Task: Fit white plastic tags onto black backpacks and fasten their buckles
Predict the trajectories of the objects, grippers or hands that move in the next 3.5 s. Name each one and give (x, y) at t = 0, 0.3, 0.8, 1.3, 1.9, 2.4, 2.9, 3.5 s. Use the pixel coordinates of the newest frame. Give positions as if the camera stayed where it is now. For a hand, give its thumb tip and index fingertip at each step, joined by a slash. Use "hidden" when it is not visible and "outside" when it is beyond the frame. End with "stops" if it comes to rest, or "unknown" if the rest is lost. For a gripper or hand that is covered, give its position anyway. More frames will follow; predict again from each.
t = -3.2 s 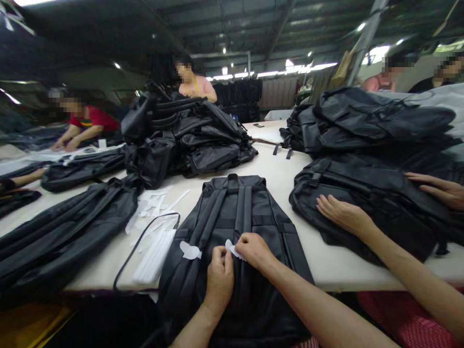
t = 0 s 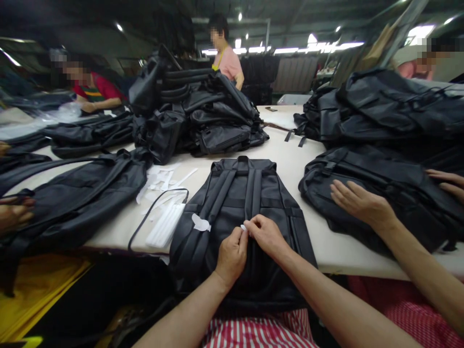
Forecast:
left hand: (245, 232)/(247, 241) (243, 224)/(246, 234) (239, 222)/(240, 230) (235, 220)/(236, 228) (243, 221)/(241, 231) (246, 222)/(245, 228) (247, 225)/(250, 227) (253, 224)/(252, 233)
right hand: (248, 221)/(249, 228) (250, 222)/(250, 228) (251, 225)/(250, 230) (256, 227)/(256, 234) (254, 224)/(254, 230) (260, 227)/(259, 226) (258, 221)/(261, 212) (255, 231)/(257, 217)

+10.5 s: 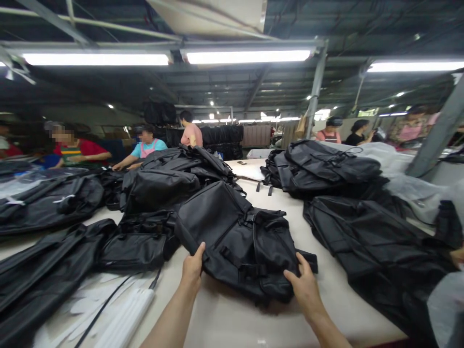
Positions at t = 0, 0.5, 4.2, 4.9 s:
black backpack: (243, 242) (253, 278) (242, 289) (244, 313)
right hand: (288, 267)/(298, 253) (344, 294)/(350, 290) unknown

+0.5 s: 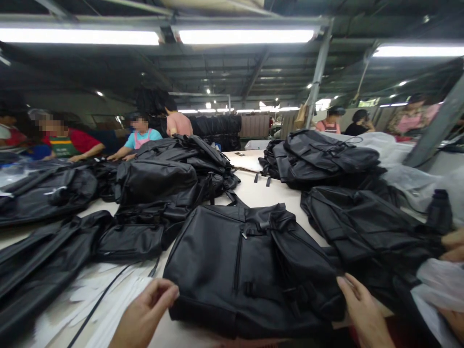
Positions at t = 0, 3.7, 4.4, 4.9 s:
black backpack: (250, 266) (239, 277) (242, 299) (247, 297)

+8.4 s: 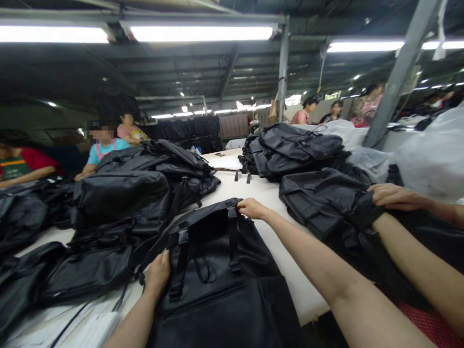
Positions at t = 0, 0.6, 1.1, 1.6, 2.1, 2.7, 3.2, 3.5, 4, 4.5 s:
black backpack: (218, 285) (218, 283) (228, 278) (211, 280) (212, 292) (203, 317) (194, 326) (196, 323) stops
left hand: (169, 250)/(170, 262) (216, 236)/(223, 231) (232, 232)/(232, 242) (237, 222)/(233, 225) (206, 269)/(209, 260) (192, 285)/(189, 270) (199, 318)/(210, 312) (189, 278)/(195, 287) (193, 295)/(194, 293) (191, 293)/(201, 297)
right hand: (240, 212)/(235, 213) (234, 222)/(231, 224) (250, 219)/(244, 220) (241, 230)/(236, 233) (246, 230)/(246, 235) (245, 237)/(244, 231) (192, 268)/(193, 279) (196, 287)/(196, 296) (216, 285)/(217, 297) (205, 288)/(203, 291)

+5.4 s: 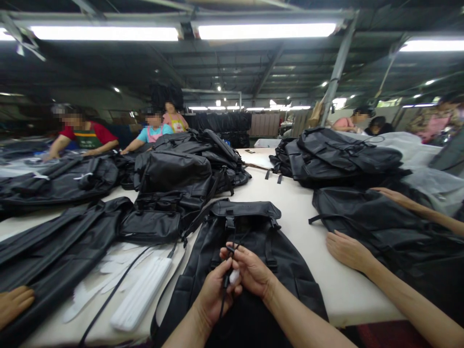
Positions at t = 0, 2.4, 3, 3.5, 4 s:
black backpack: (243, 280) (239, 269) (237, 280) (239, 281) (243, 274)
right hand: (235, 252)/(231, 245) (236, 219)/(238, 221) (237, 218)/(236, 220) (240, 220)/(238, 221) (240, 222)/(241, 223)

